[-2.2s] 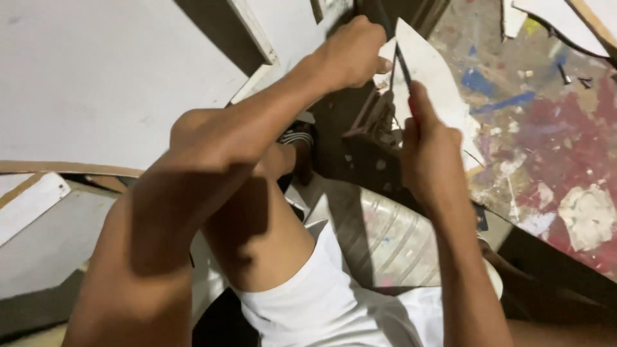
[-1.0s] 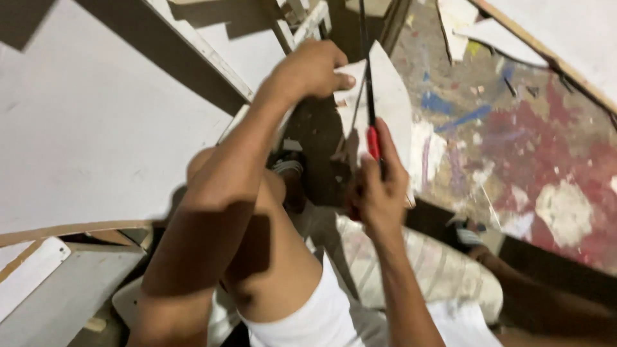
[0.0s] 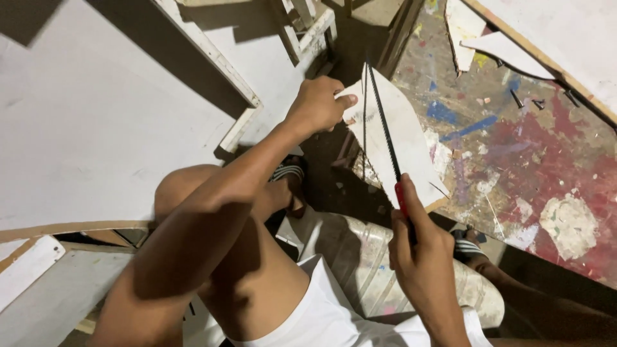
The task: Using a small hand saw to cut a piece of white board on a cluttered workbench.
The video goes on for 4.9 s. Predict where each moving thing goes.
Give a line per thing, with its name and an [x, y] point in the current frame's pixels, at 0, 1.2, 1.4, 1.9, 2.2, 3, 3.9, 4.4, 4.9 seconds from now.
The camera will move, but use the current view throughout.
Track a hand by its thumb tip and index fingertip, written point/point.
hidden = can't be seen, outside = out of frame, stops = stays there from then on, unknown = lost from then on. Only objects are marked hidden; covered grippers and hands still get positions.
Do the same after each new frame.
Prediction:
small hand saw with red handle: [393, 162] [403, 193] [401, 190] [400, 190] [396, 180] [376, 116] [390, 115] stops
curved white board piece with brown edge: [400, 135] [404, 140] [404, 138] [404, 141] [405, 140] [404, 118] [414, 120] stops
left hand: [355, 96]/[342, 92] [362, 99]/[349, 90] [362, 101]/[349, 93] [362, 101]/[348, 88] [361, 105]/[346, 93] [366, 108]/[346, 117] [372, 98]/[365, 77] stops
right hand: [400, 218]/[404, 175] [417, 268]/[423, 221] [415, 263]/[421, 216] [413, 264]/[419, 217] [406, 252]/[413, 203] [393, 156]/[384, 127] [399, 159]/[404, 123] [399, 158]/[404, 128] [407, 154]/[411, 126]

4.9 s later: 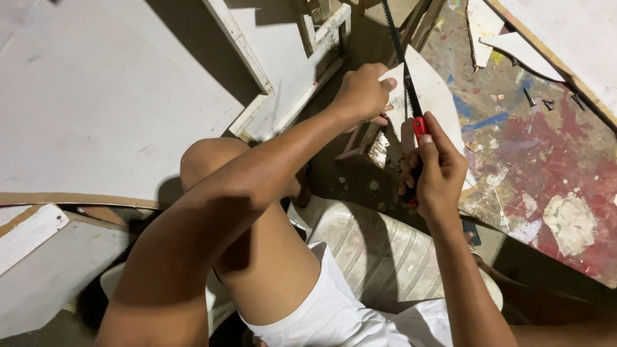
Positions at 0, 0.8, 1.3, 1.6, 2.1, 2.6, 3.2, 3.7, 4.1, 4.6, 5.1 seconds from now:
small hand saw with red handle: [414, 99] [423, 163] [431, 159] [452, 150] [445, 118] [398, 96] [404, 94] [391, 97] [401, 97] [415, 103] [492, 144]
curved white board piece with brown edge: [432, 108] [415, 110] [415, 112] [418, 112] [418, 113] [395, 91] [408, 94] [394, 102] [404, 110] [404, 106] [438, 120]
small white board offcut: hidden hidden hidden hidden hidden hidden hidden [339, 26] [314, 31] [308, 108] [308, 108]
left hand: [393, 81]/[384, 67] [373, 72]/[357, 83] [375, 76]/[364, 87] [373, 75]/[358, 83] [376, 74]/[364, 82] [358, 64]/[349, 76] [381, 48]/[376, 67] [358, 42]/[351, 60] [307, 57]/[303, 41] [373, 71]/[370, 91] [380, 64]/[382, 68]
right hand: [426, 138]/[430, 111] [443, 230]/[442, 190] [451, 216]/[447, 177] [493, 208]/[472, 169] [473, 150]/[455, 125] [418, 117]/[402, 93] [417, 134]/[412, 106] [408, 140]/[403, 109] [415, 137]/[414, 109] [426, 135]/[426, 110] [487, 196]/[503, 164]

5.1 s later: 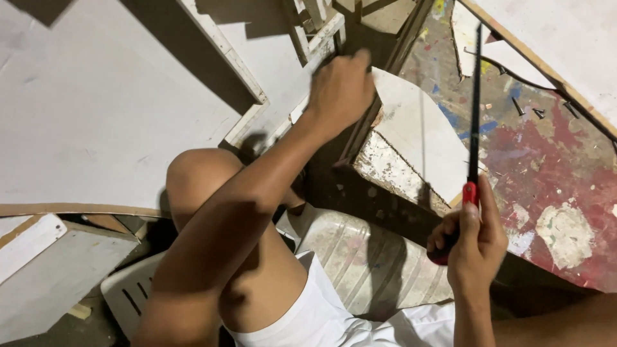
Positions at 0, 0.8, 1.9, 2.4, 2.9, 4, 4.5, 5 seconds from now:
small hand saw with red handle: [474, 154] [445, 195] [411, 191] [413, 168] [475, 159] [434, 194] [446, 249] [431, 151]
curved white board piece with brown edge: [419, 130] [424, 138] [388, 129] [438, 118] [489, 119] [469, 120] [396, 85] [441, 107]
left hand: [364, 75]/[366, 79] [376, 128]/[344, 120] [371, 153]/[356, 149] [399, 131]/[390, 146] [437, 136]/[427, 149] [399, 116]/[411, 138] [343, 70]/[348, 94] [381, 117]/[382, 133]
right hand: [470, 207]/[487, 175] [442, 250]/[459, 220] [391, 233]/[398, 234] [410, 211]/[402, 208] [455, 222]/[424, 224] [442, 257]/[427, 268] [442, 298]/[418, 305] [430, 205]/[401, 217]

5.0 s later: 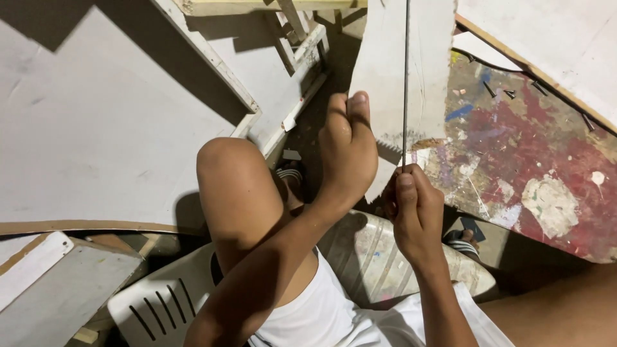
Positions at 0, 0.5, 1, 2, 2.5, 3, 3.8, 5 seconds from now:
small hand saw with red handle: [405, 125] [385, 186] [413, 126] [471, 142] [462, 139] [469, 144] [480, 153] [496, 171]
curved white board piece with brown edge: [403, 77] [325, 50] [389, 81] [472, 87] [466, 80] [490, 91] [499, 97] [521, 115]
left hand: [356, 98]/[360, 115] [309, 66]/[320, 72] [348, 99]/[356, 117] [416, 93]/[423, 113] [421, 91]/[419, 107] [437, 93]/[432, 109] [447, 102]/[442, 115] [462, 113]/[458, 126]
right hand: [409, 174]/[385, 191] [396, 228]/[383, 244] [411, 176]/[388, 197] [457, 194]/[423, 202] [446, 191]/[417, 202] [460, 196]/[426, 208] [466, 197]/[434, 211] [484, 224]/[451, 241]

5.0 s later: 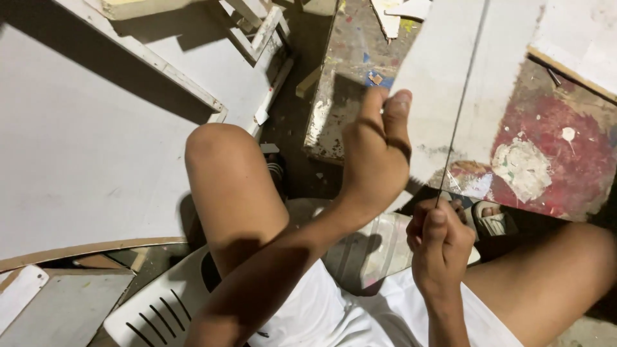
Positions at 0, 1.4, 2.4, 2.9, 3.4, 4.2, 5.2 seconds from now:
small hand saw with red handle: [450, 152] [388, 127] [373, 114] [378, 127] [376, 207] [376, 196] [410, 188]
curved white board piece with brown edge: [463, 92] [382, 55] [358, 52] [368, 61] [263, 32] [345, 58] [309, 84]
left hand: [401, 98]/[404, 110] [330, 75]/[347, 93] [307, 74]/[324, 97] [314, 81]/[334, 103] [223, 42]/[244, 51] [307, 70]/[307, 80] [309, 101]/[290, 98]
right hand: [441, 211]/[415, 229] [395, 177]/[374, 199] [381, 169]/[361, 196] [383, 184]/[362, 205] [387, 243]/[382, 263] [384, 222]/[385, 245] [404, 216]/[389, 220]

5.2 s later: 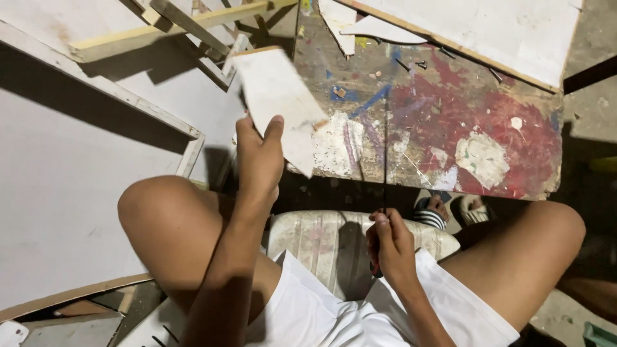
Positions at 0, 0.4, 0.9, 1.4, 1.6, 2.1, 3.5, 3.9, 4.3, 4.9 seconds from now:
small hand saw with red handle: [385, 188] [385, 185] [391, 188] [346, 203] [341, 192] [312, 168] [273, 104] [292, 111] [304, 97] [320, 162]
curved white board piece with brown edge: [278, 101] [303, 135] [301, 136] [290, 157] [292, 157] [291, 142] [296, 114] [296, 124] [290, 129] [289, 125]
left hand: [280, 117]/[262, 116] [339, 177]/[339, 193] [242, 118]/[234, 119] [272, 107]/[258, 87] [257, 105]/[243, 97] [270, 136]/[266, 145] [274, 124]/[272, 134] [268, 122]/[272, 131] [263, 127]/[270, 137] [265, 117]/[264, 132]
right hand: [382, 215]/[369, 220] [379, 214]/[369, 216] [383, 216]/[379, 214] [360, 242]/[356, 247] [357, 230]/[354, 215] [333, 206]/[319, 169] [288, 126]/[274, 99] [301, 118]/[286, 95] [312, 112]/[306, 80] [343, 196]/[331, 164]

